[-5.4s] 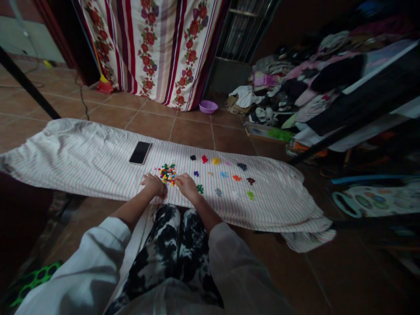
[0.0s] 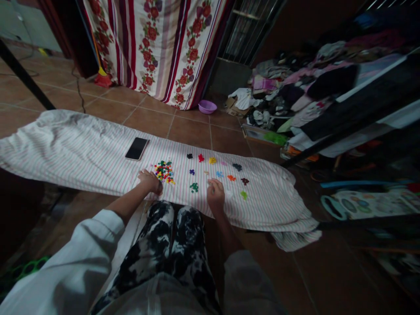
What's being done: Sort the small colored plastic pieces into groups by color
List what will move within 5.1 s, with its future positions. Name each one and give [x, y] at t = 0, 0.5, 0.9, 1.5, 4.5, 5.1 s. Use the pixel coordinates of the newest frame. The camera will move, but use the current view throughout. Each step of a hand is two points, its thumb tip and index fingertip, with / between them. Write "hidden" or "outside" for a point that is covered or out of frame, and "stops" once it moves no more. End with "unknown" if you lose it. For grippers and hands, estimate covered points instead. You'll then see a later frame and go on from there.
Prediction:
right hand: [211, 187]/[207, 181] [177, 176]/[172, 174] [170, 173]/[165, 173] [168, 173]/[165, 172] [225, 193]/[226, 188] [226, 195]/[225, 189]

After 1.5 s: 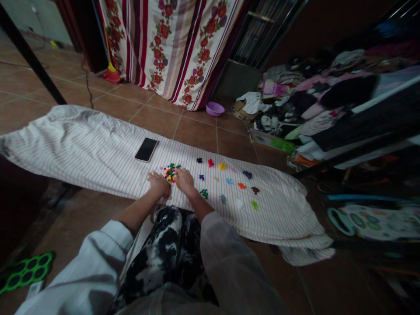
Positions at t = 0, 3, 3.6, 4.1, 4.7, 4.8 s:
right hand: [177, 177]/[174, 175] [235, 202]/[235, 196] stops

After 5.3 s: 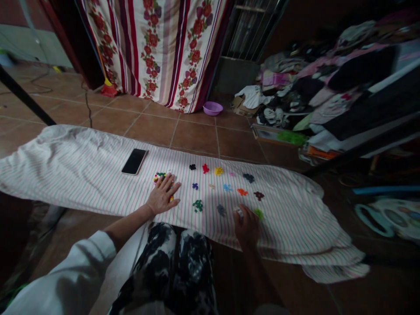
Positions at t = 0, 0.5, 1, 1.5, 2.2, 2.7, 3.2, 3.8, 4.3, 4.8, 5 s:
left hand: [178, 200]/[179, 184] [174, 192]/[177, 183] [174, 184]/[175, 174] [168, 190]/[172, 180] [174, 201]/[178, 189] [157, 187]/[154, 176] stops
right hand: [236, 213]/[238, 206] [237, 212]/[237, 207] [238, 212]/[237, 208] [238, 212]/[236, 208] [239, 214]/[237, 208] [239, 206]/[237, 201] [185, 181]/[179, 178] [177, 176]/[172, 176] [181, 177]/[177, 176] [201, 204]/[198, 202] [201, 209]/[197, 206]

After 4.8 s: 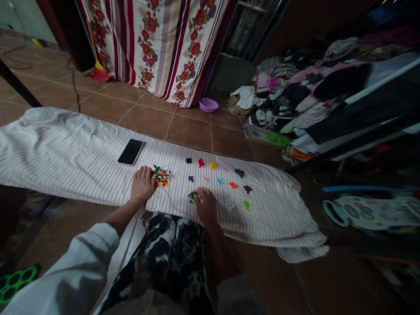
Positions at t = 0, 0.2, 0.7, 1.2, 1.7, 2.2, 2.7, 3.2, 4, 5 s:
left hand: [155, 177]/[151, 169] [154, 177]/[150, 169] [155, 177]/[153, 169] [156, 178]/[156, 169] [157, 179]/[158, 170] [157, 179]/[157, 170] [158, 180]/[158, 172] [158, 181]/[158, 173] stops
right hand: [197, 195]/[194, 193] [196, 199]/[193, 197] [194, 200]/[191, 197] [186, 185]/[182, 183] [174, 172]/[172, 172] [172, 172]/[170, 173] [175, 171]/[173, 169] [221, 173]/[219, 171] unknown

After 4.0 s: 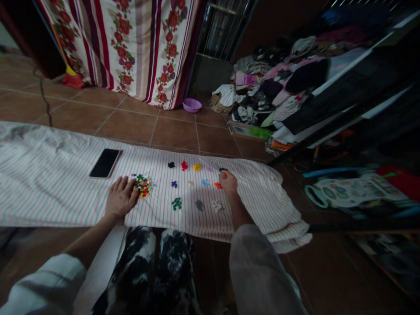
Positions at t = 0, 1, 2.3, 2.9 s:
left hand: [137, 192]/[138, 184] [137, 192]/[139, 185] [128, 188]/[134, 182] [129, 187]/[134, 186]

